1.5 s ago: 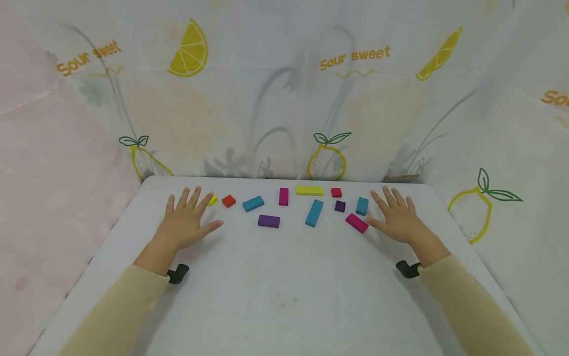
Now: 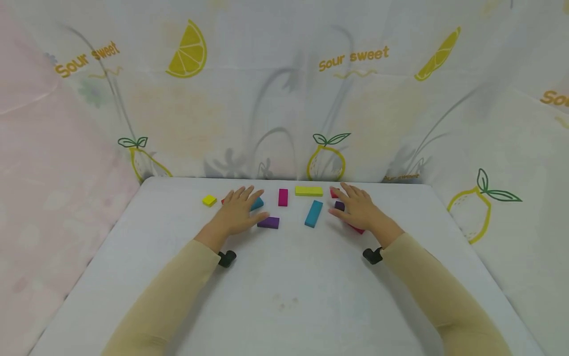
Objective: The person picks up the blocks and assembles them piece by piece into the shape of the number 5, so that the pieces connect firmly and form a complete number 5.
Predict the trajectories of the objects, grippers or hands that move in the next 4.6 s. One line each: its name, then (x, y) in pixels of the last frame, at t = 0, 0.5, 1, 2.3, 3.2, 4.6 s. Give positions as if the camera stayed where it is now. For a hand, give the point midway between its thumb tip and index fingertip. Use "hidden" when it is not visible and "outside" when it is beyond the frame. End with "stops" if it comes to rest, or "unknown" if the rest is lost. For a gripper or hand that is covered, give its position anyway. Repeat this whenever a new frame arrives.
left hand: (260, 202) (269, 198) (273, 195) stops
right hand: (327, 200) (316, 193) (312, 190) (313, 190) (311, 191) (305, 193)

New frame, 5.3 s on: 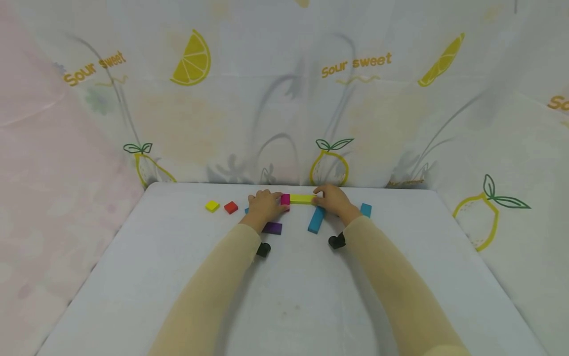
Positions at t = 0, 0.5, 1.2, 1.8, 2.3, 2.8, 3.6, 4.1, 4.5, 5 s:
small crimson square block: hidden hidden (339, 198) (338, 199) (332, 200) (326, 199) stops
right hand: (308, 196) (319, 194) (335, 197) (335, 199) (328, 200) (324, 200) stops

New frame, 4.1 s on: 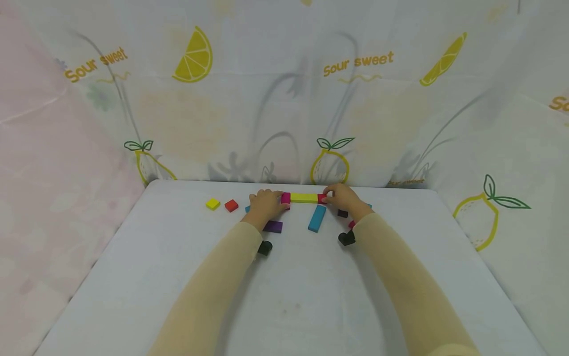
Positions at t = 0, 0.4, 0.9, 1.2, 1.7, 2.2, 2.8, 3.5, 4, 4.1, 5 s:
long blue block: (317, 218) (317, 218) (317, 218) (317, 218) (317, 218) (317, 218) (316, 219) (316, 223) (315, 225) (315, 225) (310, 227)
left hand: (281, 200) (281, 200) (278, 197) (275, 200) (272, 209) (270, 220) (266, 226) (267, 231) (265, 230) (264, 231) (270, 228)
right hand: (318, 198) (319, 199) (321, 197) (320, 200) (319, 208) (317, 213) (313, 216) (315, 220) (316, 220) (317, 221) (314, 225)

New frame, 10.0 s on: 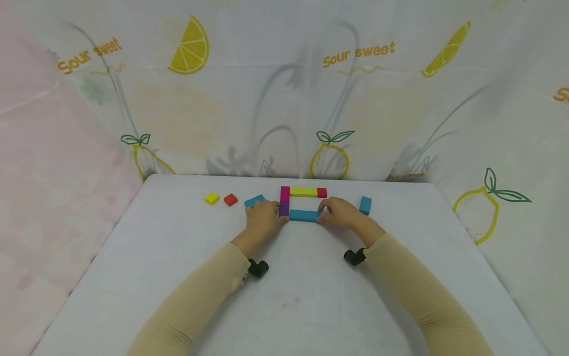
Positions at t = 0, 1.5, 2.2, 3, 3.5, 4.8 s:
right hand: (313, 217) (313, 219) (313, 220) (313, 220) (324, 213) (338, 207)

